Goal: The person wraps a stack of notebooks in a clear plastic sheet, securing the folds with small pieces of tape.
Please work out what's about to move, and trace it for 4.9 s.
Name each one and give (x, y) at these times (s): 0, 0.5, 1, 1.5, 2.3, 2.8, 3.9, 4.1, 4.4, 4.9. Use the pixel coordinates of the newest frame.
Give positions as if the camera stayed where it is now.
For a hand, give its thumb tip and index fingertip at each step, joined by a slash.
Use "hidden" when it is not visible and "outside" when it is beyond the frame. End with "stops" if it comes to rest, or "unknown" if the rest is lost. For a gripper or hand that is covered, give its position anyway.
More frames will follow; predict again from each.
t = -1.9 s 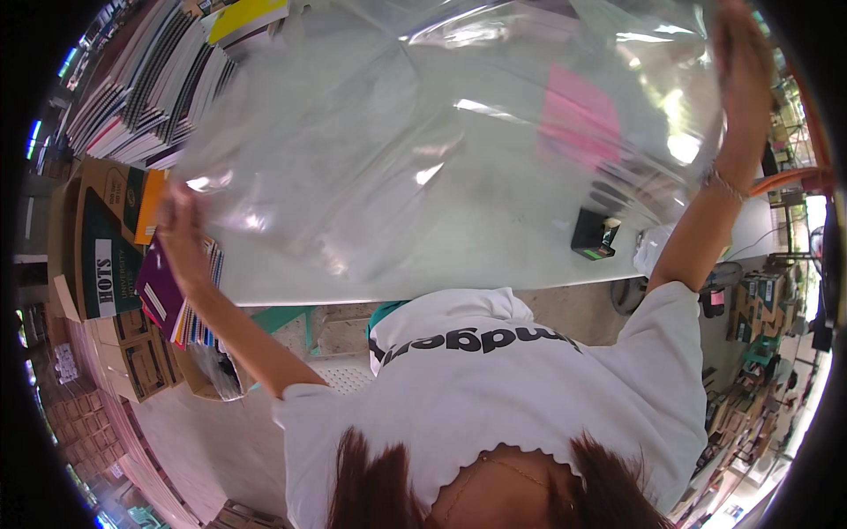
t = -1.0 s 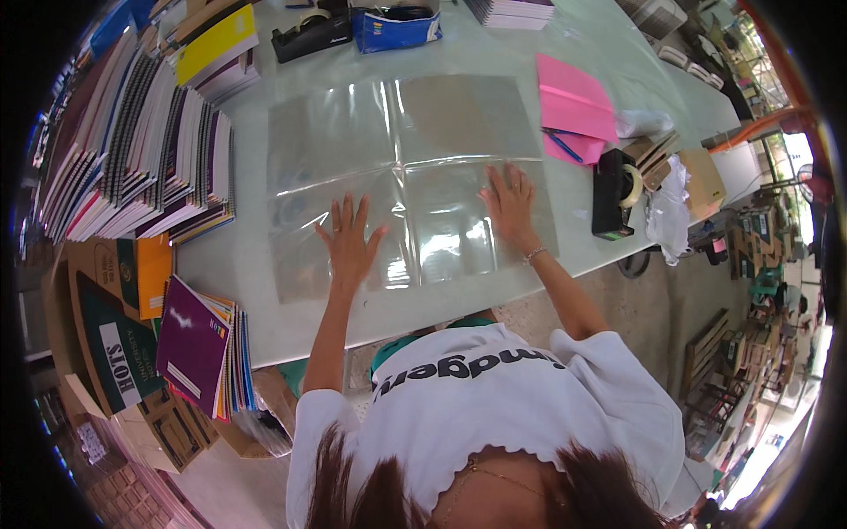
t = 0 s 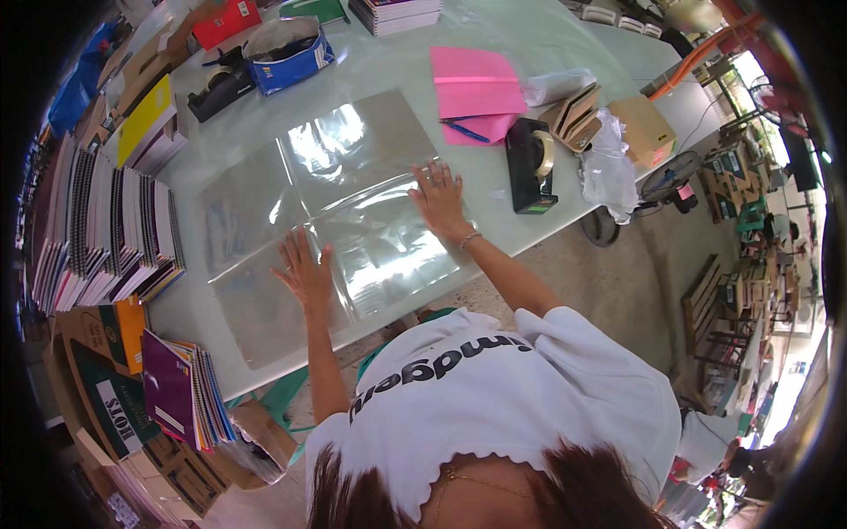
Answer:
left hand: (329, 248)/(300, 230) (307, 272)/(293, 257) (302, 407)/(295, 401) (154, 430)/(152, 428) (165, 436)/(174, 412) (147, 419)/(141, 419) (144, 391)/(146, 386) stops
right hand: (414, 192)/(418, 165) (457, 226)/(453, 203) (330, 261)/(322, 261) (235, 397)/(239, 387) (170, 386)/(191, 386) (174, 375)/(186, 378) (176, 394)/(172, 391) stops

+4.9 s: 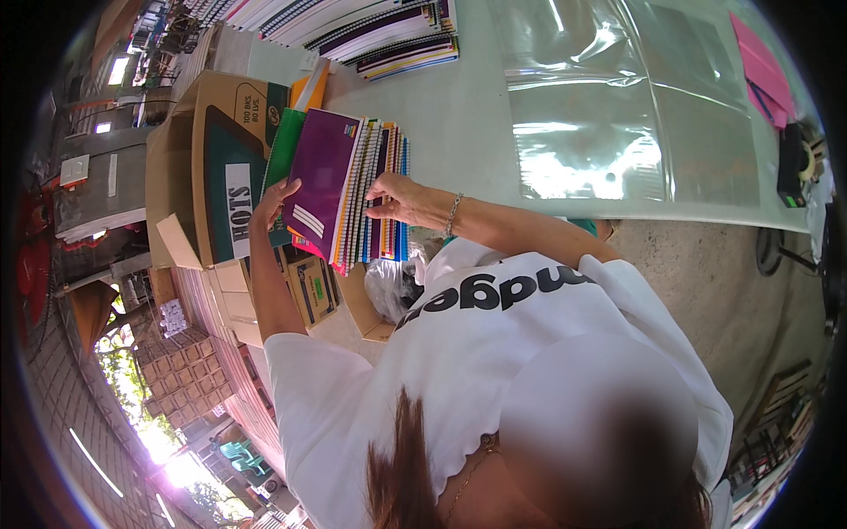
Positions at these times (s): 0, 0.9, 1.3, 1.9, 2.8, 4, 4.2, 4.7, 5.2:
stack of spiral notebooks: (333, 185) (370, 189) (386, 193) (415, 187) (674, 92) (679, 128) (677, 132) (666, 127) (662, 128)
left hand: (302, 180)/(301, 179) (301, 233)/(322, 230) (364, 258)/(340, 248) (392, 257)/(346, 237) (671, 116)/(630, 71) (649, 156)/(632, 102) (641, 144)/(637, 129) (642, 158)/(641, 132) (645, 154)/(639, 128)
right hand: (367, 195)/(370, 188) (428, 188)/(397, 178) (429, 175)/(410, 176) (481, 152)/(444, 140) (709, 131)/(707, 103) (720, 157)/(713, 143) (724, 161)/(718, 141) (763, 103)/(746, 30) (726, 111)/(696, 51)

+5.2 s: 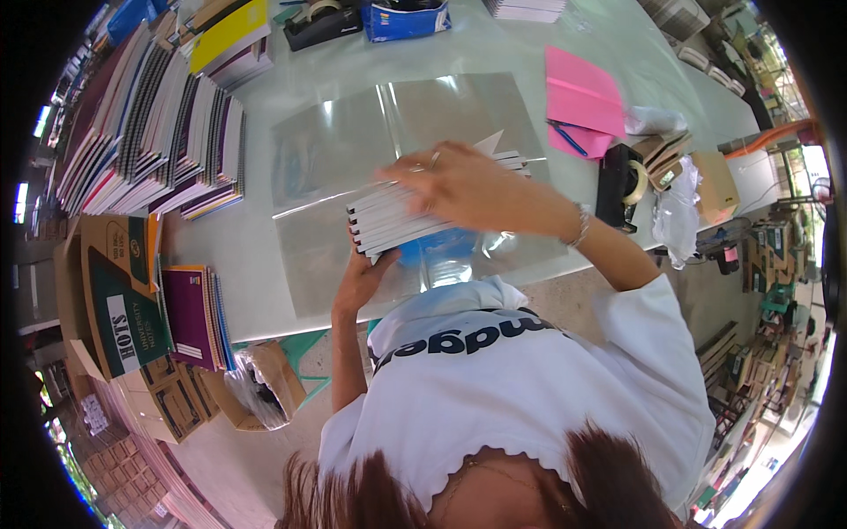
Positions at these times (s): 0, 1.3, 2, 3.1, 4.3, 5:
clear plastic sheet: (404, 179) (404, 179) (404, 179) (416, 206) (418, 219) (421, 207)
stack of spiral notebooks: (430, 218) (414, 170) (409, 173) (413, 191) stops
left hand: (396, 258)/(392, 232) (374, 205)/(354, 180) (367, 179)/(370, 177) (299, 284)/(292, 289) (382, 262)/(364, 249) (316, 259)/(291, 253)
right hand: (423, 221)/(396, 161) (478, 194)/(476, 166) (455, 174)/(458, 170) (556, 236)/(560, 238) (474, 247)/(478, 232) (534, 230)/(554, 217)

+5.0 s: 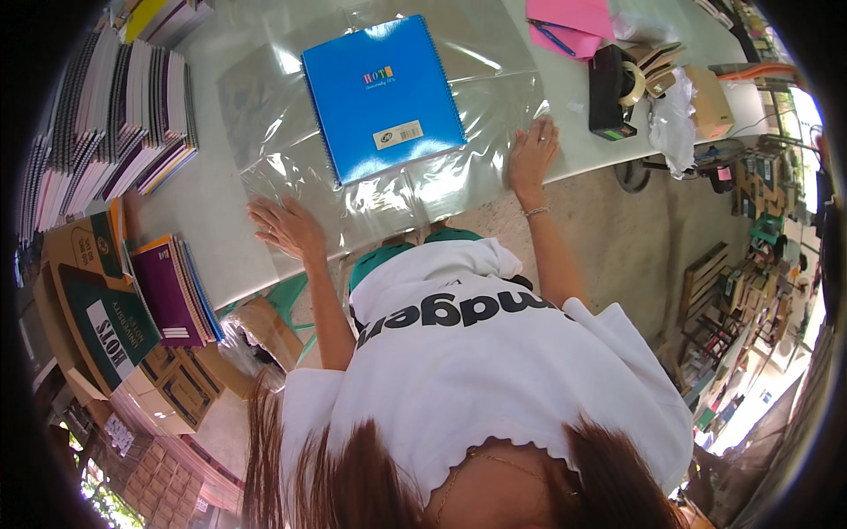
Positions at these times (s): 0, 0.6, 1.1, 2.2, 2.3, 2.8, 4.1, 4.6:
left hand: (283, 199)/(256, 199) (264, 212)/(258, 212) (267, 218)/(267, 223) (243, 145)/(247, 148) (247, 140)/(253, 141) (240, 123)/(241, 110) (283, 81)/(291, 96) (351, 73)/(357, 89)
right hand: (520, 131)/(541, 117) (545, 102)/(547, 103) (552, 107)/(555, 108) (518, 71)/(528, 79) (511, 68)/(527, 73) (517, 78)/(519, 75) (457, 41)/(465, 52) (395, 72)/(399, 84)

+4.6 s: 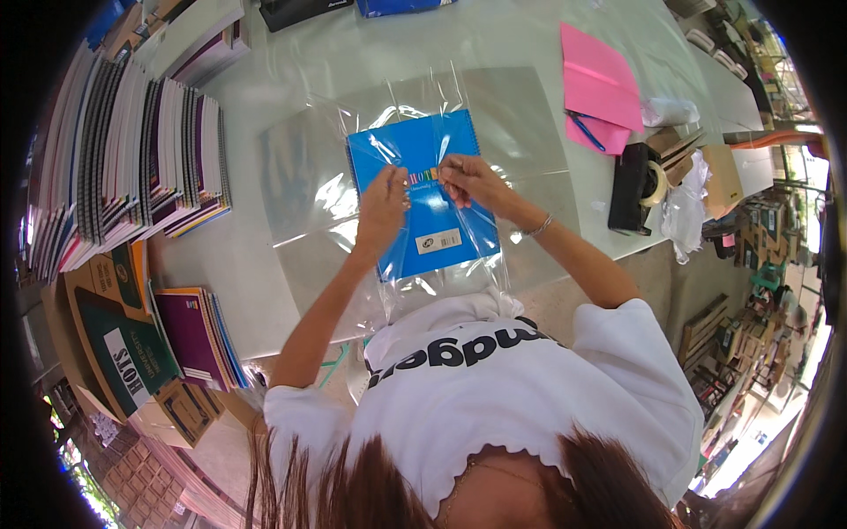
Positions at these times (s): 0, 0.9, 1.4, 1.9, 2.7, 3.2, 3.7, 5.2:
small piece of clear tape: hidden hidden hidden hidden hidden hidden (631, 220) (403, 182)
left hand: (400, 169)/(403, 182) (390, 207)/(407, 183) (435, 223)/(422, 152) (448, 229)/(432, 153) (416, 204)/(409, 151) (391, 203)/(384, 169) (387, 199)/(379, 165) (406, 205)/(399, 174)
right hand: (442, 172)/(444, 184) (435, 175)/(435, 185) (439, 167)/(445, 181) (432, 175)/(433, 184) (422, 207)/(410, 164) (450, 188)/(457, 149) (639, 214)/(633, 216) (399, 185)/(413, 177)

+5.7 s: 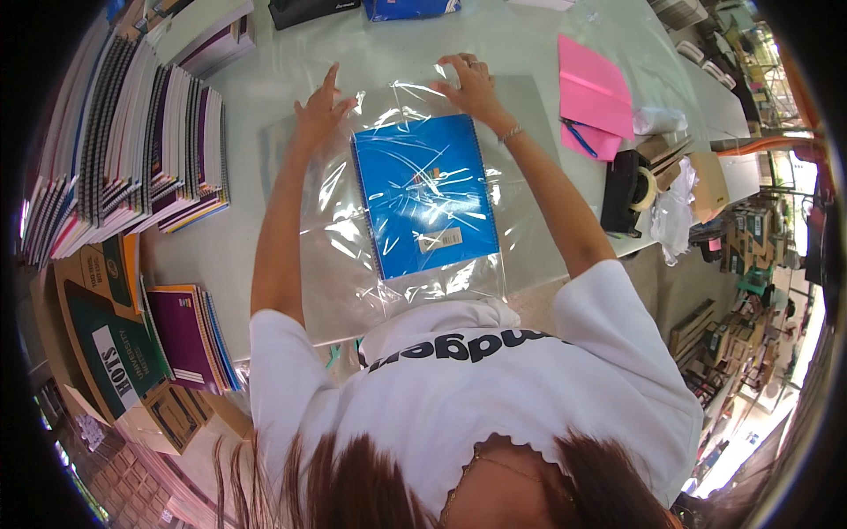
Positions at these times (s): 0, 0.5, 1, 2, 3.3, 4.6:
left hand: (352, 97)/(340, 69) (339, 73)/(338, 63) (380, 142)/(341, 122) (381, 137)/(379, 124) (388, 79)/(388, 90) (408, 87)/(406, 86)
right hand: (432, 89)/(444, 69) (473, 88)/(482, 66) (448, 135)/(476, 95) (444, 127)/(442, 117) (452, 122)/(461, 94) (441, 100)/(444, 94)

